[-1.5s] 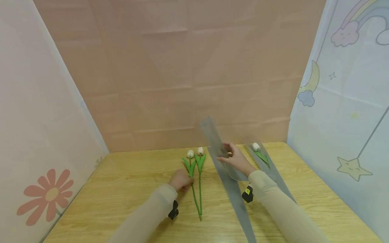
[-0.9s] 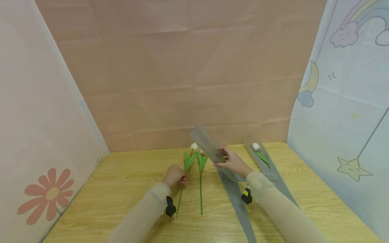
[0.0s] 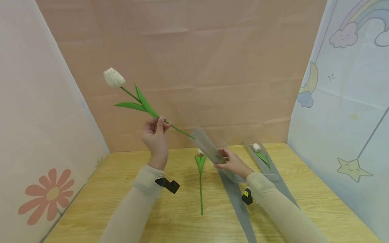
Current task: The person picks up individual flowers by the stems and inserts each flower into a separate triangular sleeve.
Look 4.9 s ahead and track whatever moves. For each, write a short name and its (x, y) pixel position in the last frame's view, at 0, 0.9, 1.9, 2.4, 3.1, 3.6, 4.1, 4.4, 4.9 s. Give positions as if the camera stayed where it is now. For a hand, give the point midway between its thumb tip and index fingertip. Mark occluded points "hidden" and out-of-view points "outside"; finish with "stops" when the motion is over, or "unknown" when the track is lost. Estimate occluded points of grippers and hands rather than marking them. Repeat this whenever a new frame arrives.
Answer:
white tulip with green stem: (154, 114) (180, 130) (183, 132) (185, 131) (185, 133) (192, 123) (195, 124) (198, 128) (199, 128)
translucent gray triangular sleeve: (221, 159) (220, 161) (220, 169) (218, 169) (218, 168) (210, 176) (205, 178) stops
left hand: (163, 118) (187, 134) (189, 136) (192, 135) (196, 146) (203, 133) (204, 137) (206, 140) (203, 132)
right hand: (218, 159) (217, 159) (215, 158) (213, 163) (211, 158) (208, 156) stops

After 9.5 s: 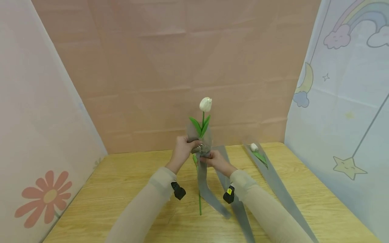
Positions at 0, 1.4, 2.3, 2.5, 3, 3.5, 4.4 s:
translucent gray triangular sleeve: (202, 169) (201, 160) (204, 157) (204, 155) (201, 151) (198, 149) (202, 148)
left hand: (204, 143) (202, 144) (204, 138) (198, 131) (204, 136) stops

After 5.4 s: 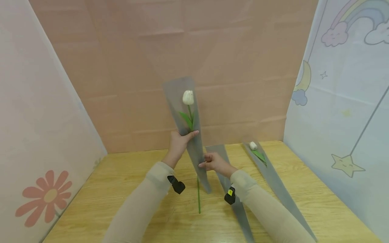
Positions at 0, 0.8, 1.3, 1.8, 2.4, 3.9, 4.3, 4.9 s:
white tulip with green stem: (192, 132) (191, 132) (195, 138) (197, 139) (208, 129) (253, 165) stops
translucent gray triangular sleeve: (191, 136) (190, 135) (194, 141) (195, 143) (207, 136) (260, 178) stops
left hand: (199, 131) (197, 129) (201, 137) (188, 131) (181, 169) (184, 168) stops
right hand: (201, 167) (201, 164) (200, 153) (201, 150) (212, 140) (266, 175) (252, 165) (230, 174)

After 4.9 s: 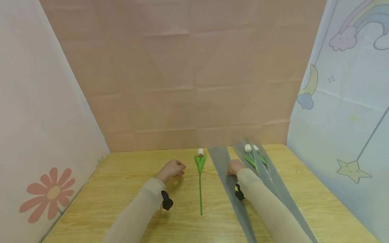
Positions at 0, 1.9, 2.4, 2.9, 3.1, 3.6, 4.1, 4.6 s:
translucent gray triangular sleeve: (230, 186) (211, 158) (218, 168) (215, 166) (216, 166) (216, 167) (216, 167) (221, 160)
left hand: (187, 168) (172, 154) (204, 153) (202, 149) (200, 148) (201, 151) (201, 151) (193, 153)

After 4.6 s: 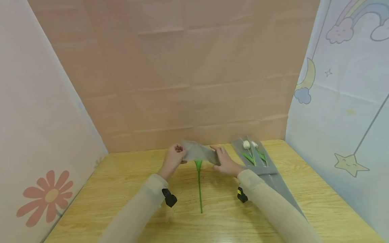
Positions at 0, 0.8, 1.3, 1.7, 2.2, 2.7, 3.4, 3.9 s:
translucent gray triangular sleeve: (218, 159) (225, 164) (225, 164) (224, 163) (223, 162) (223, 162) (219, 162) (219, 163)
left hand: (190, 152) (196, 158) (194, 155) (191, 153) (192, 159) (191, 154) (186, 151) (188, 154)
right hand: (215, 158) (209, 162) stops

